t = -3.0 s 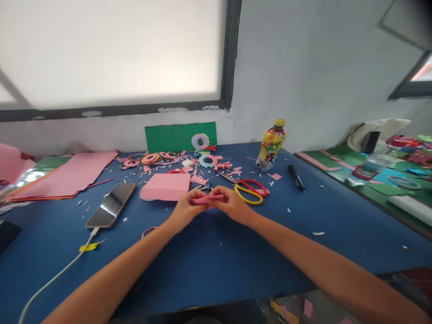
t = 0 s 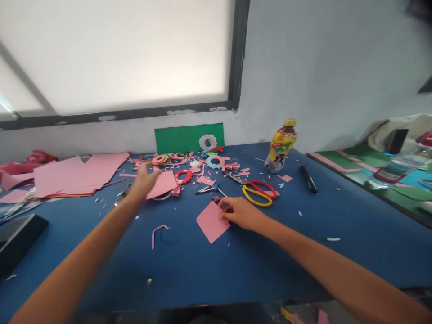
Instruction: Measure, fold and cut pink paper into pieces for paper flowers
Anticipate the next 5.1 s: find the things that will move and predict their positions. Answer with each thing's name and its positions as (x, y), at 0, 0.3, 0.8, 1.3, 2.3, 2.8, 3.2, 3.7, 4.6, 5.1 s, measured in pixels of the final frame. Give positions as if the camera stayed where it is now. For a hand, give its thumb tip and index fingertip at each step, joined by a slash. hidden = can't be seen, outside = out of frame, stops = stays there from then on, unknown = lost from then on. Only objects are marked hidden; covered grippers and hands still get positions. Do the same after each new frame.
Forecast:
single pink paper square: hidden hidden (214, 218) (214, 219) (217, 226) (217, 225) (217, 227) (216, 227) (215, 226) (213, 221)
right hand: (220, 217)/(217, 214) (219, 211)/(217, 213) (221, 211)/(212, 207) (223, 215)/(215, 217) (224, 217)/(216, 222) (224, 219)/(219, 224) (224, 217)/(219, 222) (228, 220)/(214, 218) (219, 222)/(213, 214) (214, 218)/(218, 226)

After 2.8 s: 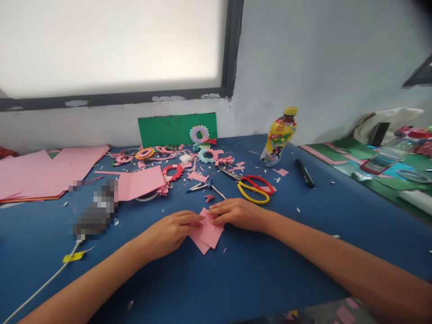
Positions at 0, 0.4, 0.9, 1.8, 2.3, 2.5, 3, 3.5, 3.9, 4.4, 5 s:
single pink paper square: (211, 229) (211, 231) (209, 231) (209, 230) (206, 226) (206, 220) (209, 221) (196, 197) (207, 206) (200, 207) (186, 202)
left hand: (188, 228)/(205, 230) (189, 230)/(205, 230) (185, 231)/(198, 229) (197, 223)/(198, 222) (200, 225)/(204, 227) (187, 213)/(190, 215) (200, 223)/(203, 226) (179, 200)/(179, 206) (184, 215)/(187, 206) (193, 208)/(186, 198) (197, 223)/(200, 215)
right hand: (218, 221)/(213, 227) (218, 220)/(212, 225) (222, 223)/(207, 220) (213, 225)/(205, 216) (207, 223)/(212, 232) (216, 212)/(216, 221) (215, 215)/(212, 218) (225, 197)/(222, 197) (222, 211)/(215, 207) (216, 216)/(212, 201) (230, 192)/(235, 191)

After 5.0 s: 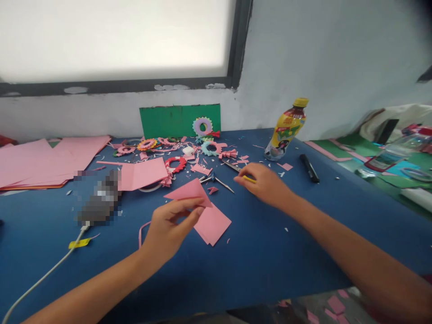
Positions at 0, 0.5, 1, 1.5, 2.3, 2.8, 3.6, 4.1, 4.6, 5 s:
single pink paper square: (191, 193) (170, 186) (151, 191) (158, 204) (158, 202) (157, 201) (157, 196) (172, 193) (206, 220) (208, 211)
red and yellow scissors: (246, 176) (247, 179) (241, 192) (234, 206) (233, 208) (232, 209) (236, 201) (249, 178) stops
left hand: (202, 213)/(205, 206) (186, 196)/(169, 179) (175, 189)/(181, 194) (183, 200)/(186, 198) (186, 200)/(190, 198) (187, 200)/(190, 199) (185, 194)/(186, 196) (195, 201)/(194, 202) (214, 241)/(213, 236) (212, 217)/(207, 205)
right hand: (235, 185)/(239, 184) (248, 180)/(253, 177) (232, 201)/(239, 189) (222, 218)/(232, 203) (218, 223)/(231, 205) (217, 222)/(233, 208) (225, 205)/(234, 204) (245, 181)/(254, 172) (214, 218)/(206, 206) (214, 223)/(213, 213)

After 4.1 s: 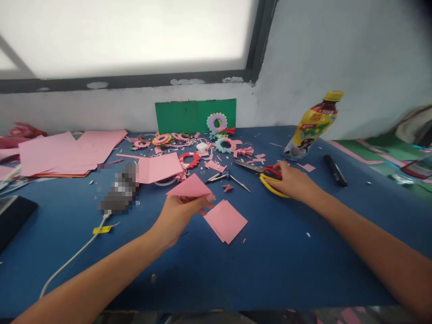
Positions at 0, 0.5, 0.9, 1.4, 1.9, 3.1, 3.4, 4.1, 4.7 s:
single pink paper square: (191, 187) (223, 216) (227, 207) (229, 217) stops
left hand: (214, 197)/(213, 197) (233, 238)/(231, 233) (231, 213)/(224, 201) (218, 215)/(220, 216) (217, 223)/(229, 225) (213, 228)/(224, 233) (216, 233)/(225, 236) (202, 237)/(221, 234) (222, 228)/(221, 221)
right hand: (263, 179)/(272, 170) (233, 215)/(224, 202) (233, 220)/(231, 210) (240, 212)/(233, 209) (239, 216)/(232, 222) (244, 232)/(235, 234) (243, 230)/(235, 231) (258, 218)/(243, 223) (238, 223)/(232, 216)

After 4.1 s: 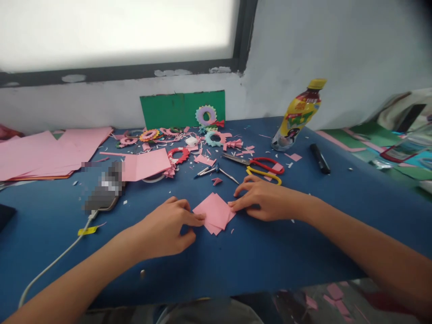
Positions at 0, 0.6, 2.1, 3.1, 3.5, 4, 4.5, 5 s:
single pink paper square: (215, 211) (215, 211) (220, 212) (211, 188) (219, 194) (213, 207) (199, 201) (189, 194)
red and yellow scissors: (258, 168) (258, 168) (258, 168) (258, 168) (258, 168) (258, 168) (256, 166) (224, 199)
left hand: (189, 231)/(209, 227) (210, 221)/(209, 215) (195, 194)/(198, 198) (198, 190)/(198, 193) (205, 201)/(208, 193) (207, 203)/(201, 207) (194, 192)/(197, 188) (184, 186)/(187, 183)
right hand: (245, 209)/(230, 215) (226, 215)/(220, 209) (229, 205)/(229, 216) (236, 183)/(230, 189) (225, 198)/(225, 205) (232, 186)/(232, 190) (257, 168)/(262, 165) (221, 203)/(217, 203)

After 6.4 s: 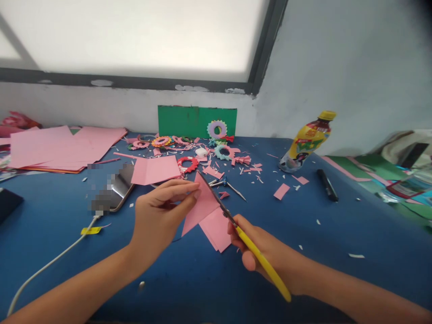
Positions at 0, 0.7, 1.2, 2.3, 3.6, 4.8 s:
single pink paper square: (200, 204) (200, 204) (202, 197) (225, 222) (222, 230) (222, 231)
red and yellow scissors: (240, 231) (239, 231) (251, 196) (268, 189) stops
left hand: (196, 194)/(200, 188) (194, 193)/(197, 186) (211, 207)/(203, 184) (218, 216)/(213, 207) (208, 228)/(216, 232) (212, 245)/(218, 241)
right hand: (228, 256)/(228, 237) (227, 241)/(231, 242) (242, 202)/(250, 202) (228, 219)/(223, 221) (231, 231)/(221, 231) (229, 231)/(222, 229)

